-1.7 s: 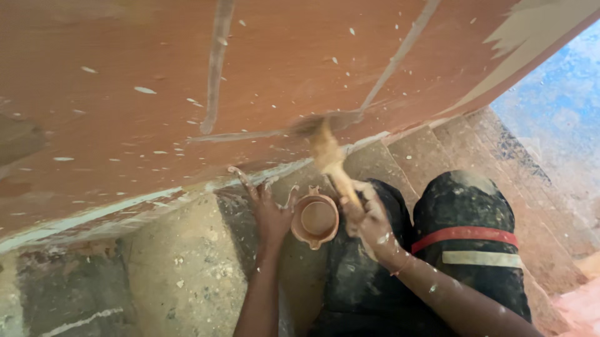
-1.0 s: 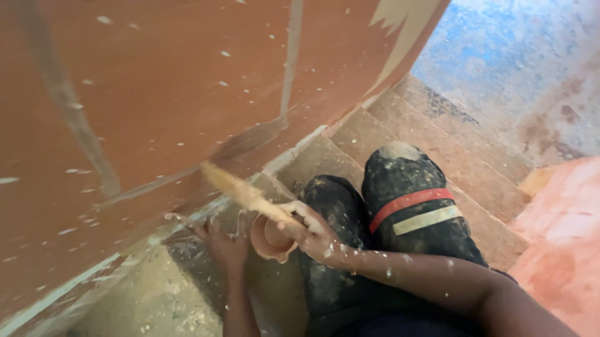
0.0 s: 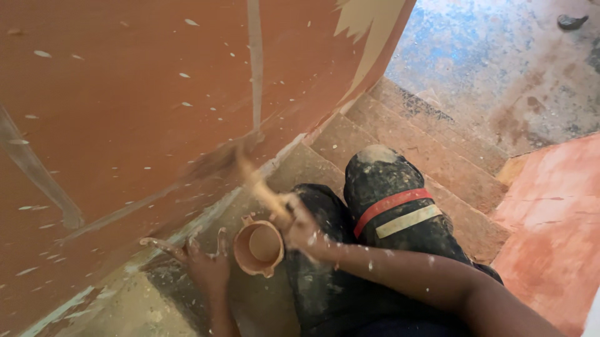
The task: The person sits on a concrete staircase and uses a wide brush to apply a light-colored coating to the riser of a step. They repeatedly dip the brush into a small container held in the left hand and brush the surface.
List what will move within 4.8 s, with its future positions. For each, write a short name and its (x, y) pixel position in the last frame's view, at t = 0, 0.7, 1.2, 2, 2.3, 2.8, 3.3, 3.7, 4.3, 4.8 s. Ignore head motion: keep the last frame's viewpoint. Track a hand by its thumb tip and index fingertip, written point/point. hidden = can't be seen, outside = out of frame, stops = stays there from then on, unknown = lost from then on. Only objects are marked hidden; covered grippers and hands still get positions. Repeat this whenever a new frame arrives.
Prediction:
wide wooden paintbrush: (259, 187) (235, 207) (273, 176) (244, 200) (263, 177) (222, 220) (224, 222) (287, 170) (295, 168) (281, 166)
right hand: (273, 221)/(275, 205) (266, 234)/(259, 214) (284, 206)/(286, 192) (278, 229)/(275, 210) (291, 209)/(288, 200) (267, 243)/(256, 228) (270, 244)/(262, 229) (293, 193)/(296, 184) (306, 183)/(296, 191) (296, 194)/(296, 183)

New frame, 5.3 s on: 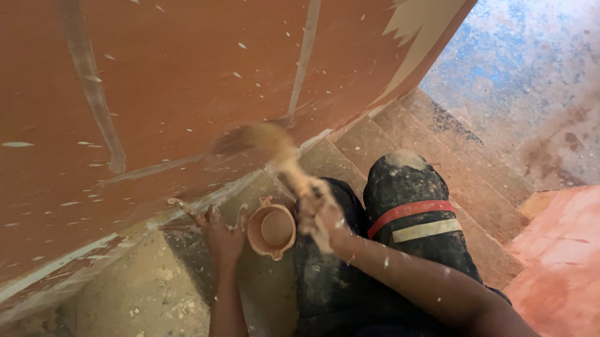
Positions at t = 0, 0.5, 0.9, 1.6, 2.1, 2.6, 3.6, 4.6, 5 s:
wide wooden paintbrush: (286, 161) (250, 184) (263, 182) (260, 170) (254, 174) (232, 200) (274, 192) (282, 230) (275, 234)
right hand: (323, 191)/(307, 200) (293, 216)/(290, 204) (300, 207)/(288, 202) (300, 207)/(296, 195) (297, 214)/(296, 200) (292, 224)/(282, 217) (315, 213)/(308, 196) (288, 245)/(279, 232) (282, 244)/(276, 231)

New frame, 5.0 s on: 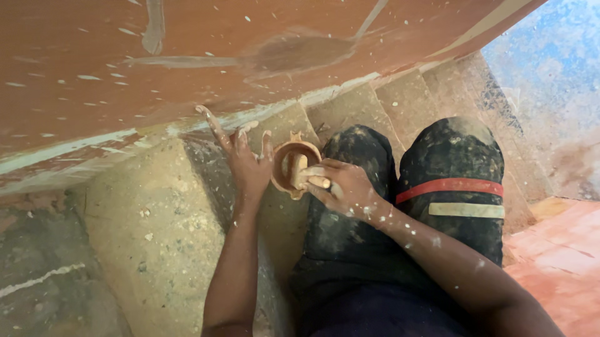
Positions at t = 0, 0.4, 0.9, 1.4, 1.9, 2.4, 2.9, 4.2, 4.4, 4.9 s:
wide wooden paintbrush: (304, 173) (318, 171) (321, 176) (326, 174) (319, 170) (330, 155) (331, 127) (249, 139) (247, 143) (281, 138)
left hand: (268, 135)/(250, 124) (267, 136)/(252, 125) (262, 139)/(246, 129) (262, 136)/(245, 125) (261, 137)/(244, 128) (263, 135)/(247, 125) (253, 133)/(242, 129) (257, 142)/(244, 131) (259, 143)/(248, 132) (261, 149)/(246, 129)
right hand: (309, 185)/(305, 171) (319, 182)/(318, 166) (317, 195)/(315, 180) (316, 190)/(321, 173) (325, 162)/(334, 158) (337, 151)/(339, 154) (374, 144)/(357, 139) (306, 194)/(294, 188) (300, 194)/(292, 187) (307, 173)/(301, 152)

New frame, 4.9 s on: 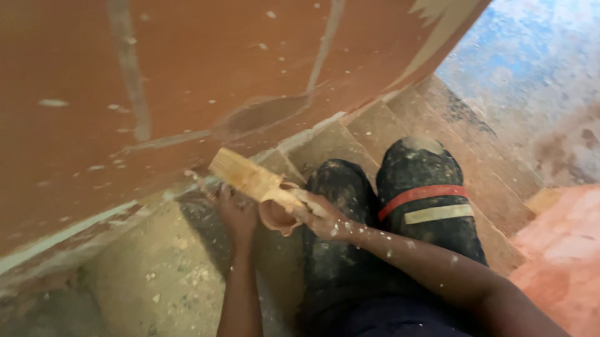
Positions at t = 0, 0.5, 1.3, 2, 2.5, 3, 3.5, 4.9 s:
wide wooden paintbrush: (262, 184) (220, 178) (239, 159) (218, 176) (222, 181) (240, 171) (273, 155) (267, 166)
left hand: (250, 198)/(234, 182) (255, 192)/(229, 173) (246, 182)/(233, 178) (248, 186)/(232, 181) (248, 185)/(227, 170) (251, 189)/(229, 186) (248, 183)/(231, 178) (245, 186)/(230, 183)
right hand: (291, 210)/(283, 193) (257, 203)/(250, 202) (272, 192)/(269, 168) (250, 223)/(250, 189) (250, 224)/(249, 192) (264, 211)/(264, 183) (287, 192)/(290, 169) (302, 197)/(296, 177)

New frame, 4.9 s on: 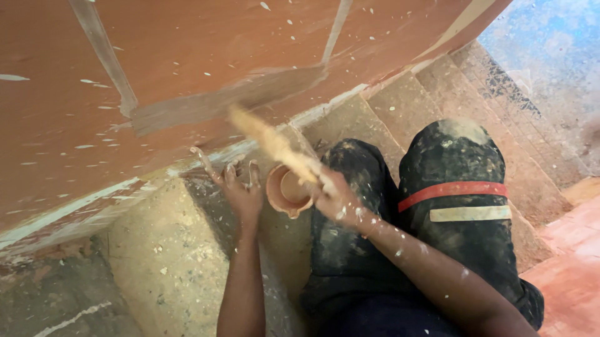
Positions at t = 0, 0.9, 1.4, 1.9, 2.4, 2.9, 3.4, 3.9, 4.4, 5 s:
wide wooden paintbrush: (276, 145) (347, 111) (360, 106) (362, 104) (341, 114) (315, 122) (318, 121) (291, 158) (295, 152) (291, 159)
left hand: (253, 164)/(238, 160) (253, 162)/(237, 157) (254, 161)/(237, 156) (250, 162)/(235, 158) (252, 162)/(237, 156) (249, 162)/(234, 159) (275, 153)/(264, 144) (277, 147)/(266, 136) (273, 151)/(236, 132) (272, 157)/(238, 139)
right hand: (311, 179)/(306, 158) (350, 145)/(344, 132) (352, 141)/(360, 124) (360, 140)/(368, 119) (347, 147)/(350, 131) (339, 153)/(336, 140) (338, 155)/(337, 135) (317, 184)/(312, 163) (318, 178)/(315, 156) (320, 182)/(313, 162)

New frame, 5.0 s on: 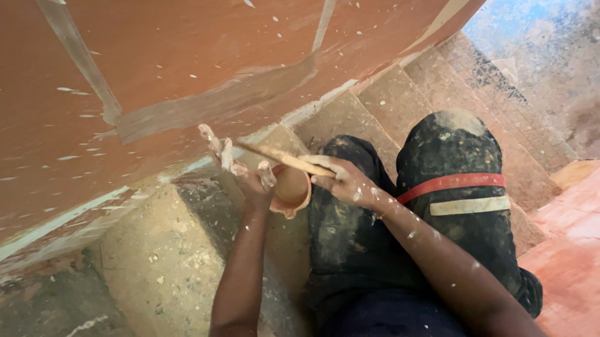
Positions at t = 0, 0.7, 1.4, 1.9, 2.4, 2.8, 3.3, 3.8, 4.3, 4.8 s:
wide wooden paintbrush: (284, 159) (305, 121) (358, 88) (335, 106) (306, 127) (285, 163) (291, 134) (324, 112) (337, 101) (368, 90)
left hand: (265, 158)/(229, 141) (260, 160)/(226, 148) (260, 157)/(227, 143) (257, 150)/(222, 143) (256, 152)/(222, 145) (255, 158)/(223, 146) (257, 159)/(220, 150) (257, 159)/(221, 147) (251, 159)/(220, 140) (252, 157)/(219, 140)
right hand: (315, 180)/(306, 160) (324, 155)/(327, 135) (351, 135)/(359, 117) (340, 138)/(351, 118) (320, 154)/(326, 135) (305, 179)/(301, 160) (315, 170)/(321, 147) (332, 147)/(341, 127) (336, 140)/(347, 121) (359, 133)/(369, 118)

